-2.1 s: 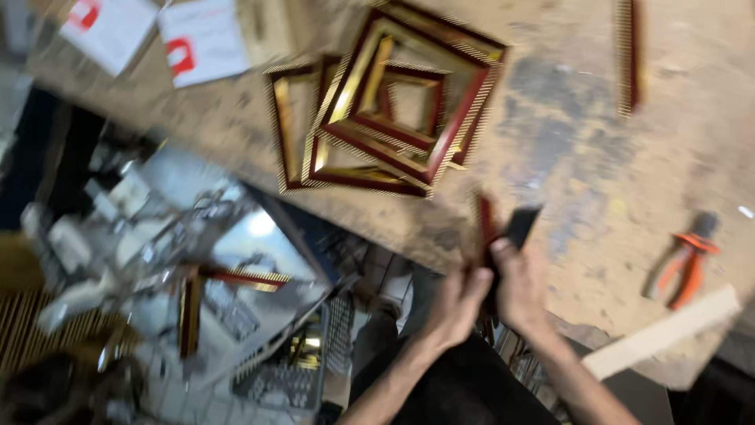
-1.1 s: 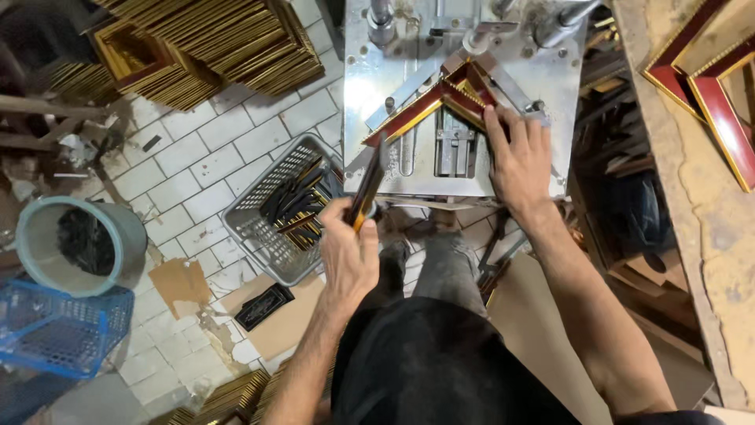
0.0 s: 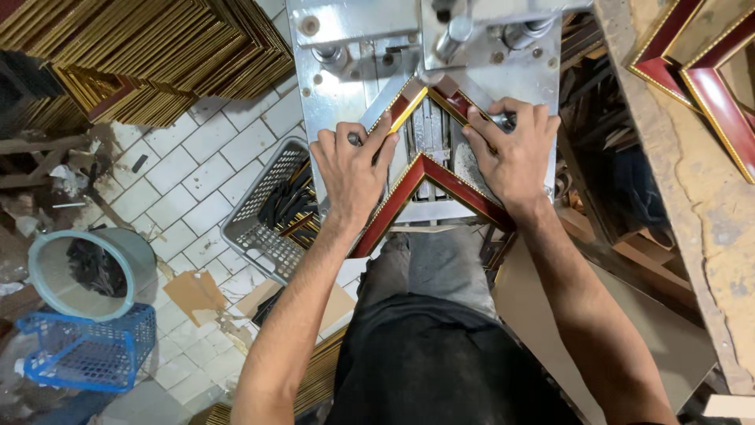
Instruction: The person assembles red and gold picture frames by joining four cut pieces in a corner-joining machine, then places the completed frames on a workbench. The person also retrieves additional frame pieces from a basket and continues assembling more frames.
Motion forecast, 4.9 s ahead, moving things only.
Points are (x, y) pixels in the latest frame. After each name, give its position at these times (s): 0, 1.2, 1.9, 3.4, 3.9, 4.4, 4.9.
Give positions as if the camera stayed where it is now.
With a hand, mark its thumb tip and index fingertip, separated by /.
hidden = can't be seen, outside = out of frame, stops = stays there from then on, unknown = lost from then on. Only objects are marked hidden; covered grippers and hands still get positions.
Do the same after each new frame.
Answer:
red and gold picture frame: (427, 189) (432, 171) (428, 222) (611, 204) outside outside outside
stack of red and gold picture frames: (708, 71) (708, 71) (708, 71) (708, 71) (708, 71) (690, 93) outside
left hand: (395, 138)/(388, 117) (397, 142)/(389, 123) (361, 160)/(344, 134) (392, 219)/(377, 208) (601, 157)/(599, 119) (602, 92)/(567, 49) outside
right hand: (468, 133)/(473, 114) (471, 135)/(474, 118) (444, 174)/(444, 153) (542, 290)/(585, 267) (720, 115)/outside (703, 167)/(703, 98) outside

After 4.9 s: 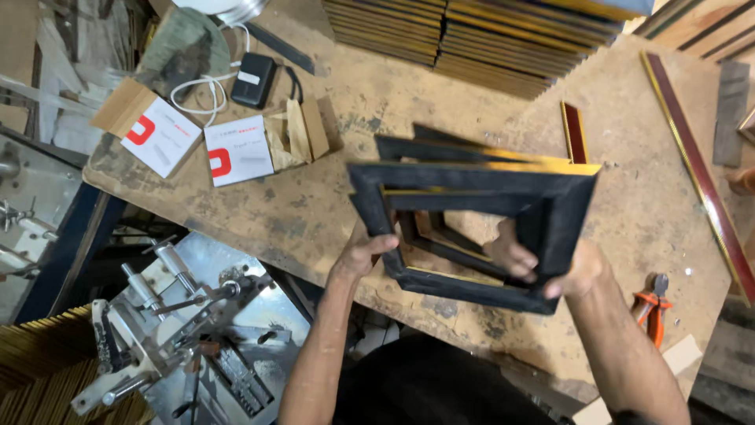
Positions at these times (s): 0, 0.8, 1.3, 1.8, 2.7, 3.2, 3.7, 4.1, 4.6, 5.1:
red and gold picture frame: (472, 236) (496, 197) (461, 227) hidden hidden hidden hidden hidden hidden hidden
stack of red and gold picture frames: (470, 218) (488, 186) (460, 209) (623, 117) outside outside hidden hidden hidden hidden
bundle of red and gold frame pieces: (276, 422) (276, 422) (276, 422) (276, 422) (276, 422) (276, 422) (276, 422) (276, 422) (276, 422) outside
left hand: (395, 240)/(397, 200) (411, 209)/(395, 166) (400, 228)/(397, 204) (480, 177)/(461, 119) (441, 65)/(427, 25) (371, 183)/(356, 156) outside outside outside outside
right hand: (546, 303)/(533, 266) (523, 226)/(558, 168) (499, 225)/(525, 178) (672, 183)/(646, 160) outside outside unknown

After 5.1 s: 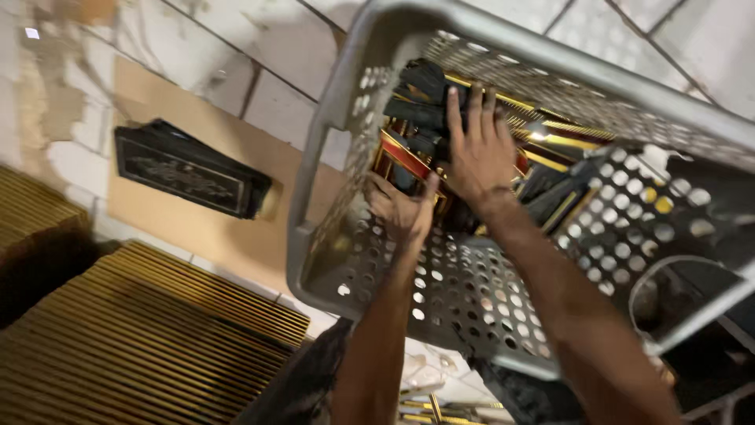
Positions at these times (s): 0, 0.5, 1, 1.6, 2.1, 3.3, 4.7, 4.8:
bundle of red and gold frame pieces: (431, 148) (444, 160) (451, 167) (440, 189) (481, 267) hidden hidden outside
left hand: (438, 156)/(357, 157) (426, 165)/(373, 156) (449, 150)/(434, 164) (440, 191)/(425, 187) (502, 322)/(462, 250) unknown
right hand: (427, 157)/(449, 62) (456, 184)/(480, 118) (479, 167)/(493, 130) (428, 195)/(476, 142) (497, 329)/(545, 214) unknown

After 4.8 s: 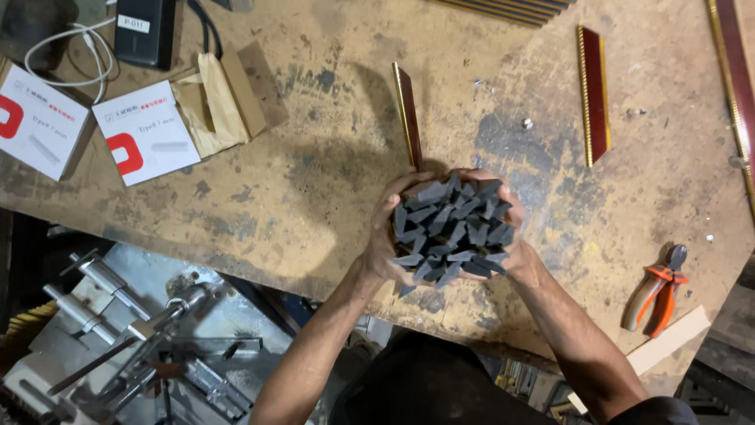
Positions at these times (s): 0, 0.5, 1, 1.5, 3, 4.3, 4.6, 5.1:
bundle of red and gold frame pieces: (451, 230) (456, 304) (429, 243) (420, 234) (526, 207) (434, 249) stops
red and gold frame piece: hidden hidden hidden hidden hidden (211, 399) (216, 389) (188, 362)
red and gold frame piece: hidden hidden hidden hidden hidden outside (285, 356) (250, 322)
left hand: (455, 263)/(403, 196) (478, 336)/(419, 253) (438, 267)/(421, 237) (442, 250)/(396, 205) (465, 189)/(408, 166) (226, 404)/(214, 398) (235, 398)/(217, 397) (210, 368)/(191, 366)
right hand: (445, 249)/(473, 171) (460, 341)/(492, 278) (447, 281)/(463, 231) (443, 270)/(468, 186) (545, 135)/(560, 113) outside (307, 371)/(283, 346) (281, 333)/(273, 331)

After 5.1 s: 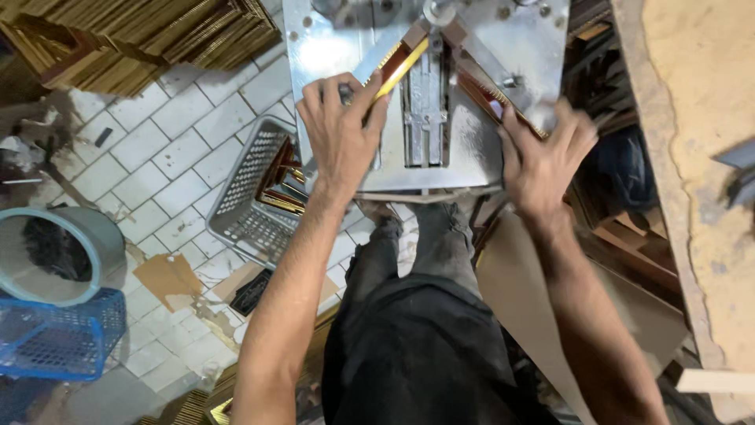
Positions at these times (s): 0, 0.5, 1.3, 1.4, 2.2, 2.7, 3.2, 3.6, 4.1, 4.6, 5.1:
bundle of red and gold frame pieces: (738, 175) outside outside outside outside stops
red and gold frame piece: (392, 71) (391, 73) (365, 97) (365, 97) (365, 97) (365, 97) (365, 97) hidden hidden hidden hidden
red and gold frame piece: (486, 92) (458, 75) (457, 92) (457, 92) (457, 92) (457, 92) (457, 92) hidden hidden hidden hidden
red and gold frame piece: hidden hidden (734, 137) (734, 137) (379, 149) (385, 94) (395, 71) (384, 109) hidden hidden hidden
red and gold frame piece: hidden hidden hidden hidden (505, 128) (482, 121) (464, 75) (466, 96) hidden hidden hidden
red and gold picture frame: hidden hidden hidden hidden hidden hidden hidden hidden (426, 128) (422, 135) (417, 193)
left hand: (387, 102)/(379, 79) (388, 107)/(380, 81) (531, 152)/(546, 147) (649, 154)/(688, 149) (392, 167)/(364, 149) (374, 121)/(367, 101) (389, 105)/(382, 84) (415, 156)/(428, 156) (386, 108)/(374, 86) (395, 93)/(373, 78) (371, 134)/(352, 103)
right hand: (498, 131)/(500, 121) (463, 103)/(470, 87) outside outside/(754, 146) (557, 165)/(554, 129) (490, 162)/(495, 148) (469, 108)/(472, 87) (458, 110)/(466, 97) (483, 117)/(493, 97) (470, 104)/(476, 76) (453, 152)/(463, 141)

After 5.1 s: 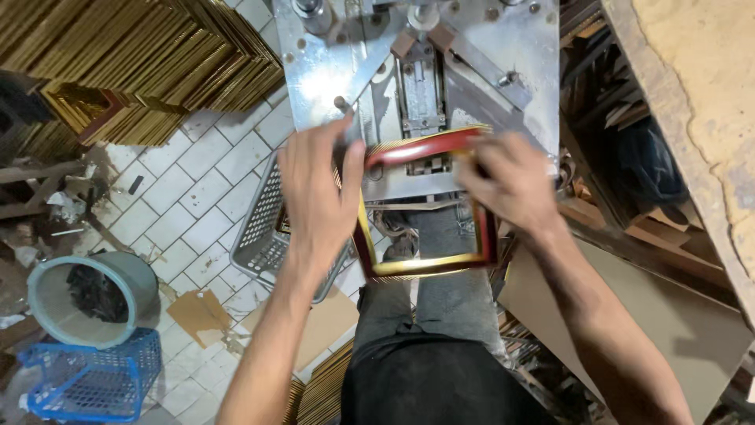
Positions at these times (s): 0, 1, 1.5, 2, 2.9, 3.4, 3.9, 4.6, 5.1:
red and gold picture frame: (425, 203) (453, 196) outside stops
red and gold frame piece: hidden hidden outside outside (390, 102) (383, 87) (370, 92) (348, 104) (348, 104)
red and gold frame piece: hidden hidden hidden hidden (473, 111) (456, 83) (448, 88) (454, 101) (454, 101)
red and gold frame piece: hidden hidden hidden hidden hidden hidden outside outside (560, 148)
left hand: (369, 149)/(347, 121) (417, 181)/(398, 175) outside outside (378, 144)/(368, 122) (384, 121)/(375, 99) (355, 122)/(348, 105) outside (510, 185)/(497, 165)
right hand: (454, 157)/(463, 145) (493, 237)/(522, 225) (738, 205)/(741, 179) outside (487, 140)/(487, 120) (461, 114)/(464, 92) (446, 114)/(455, 98) outside (725, 255)/outside

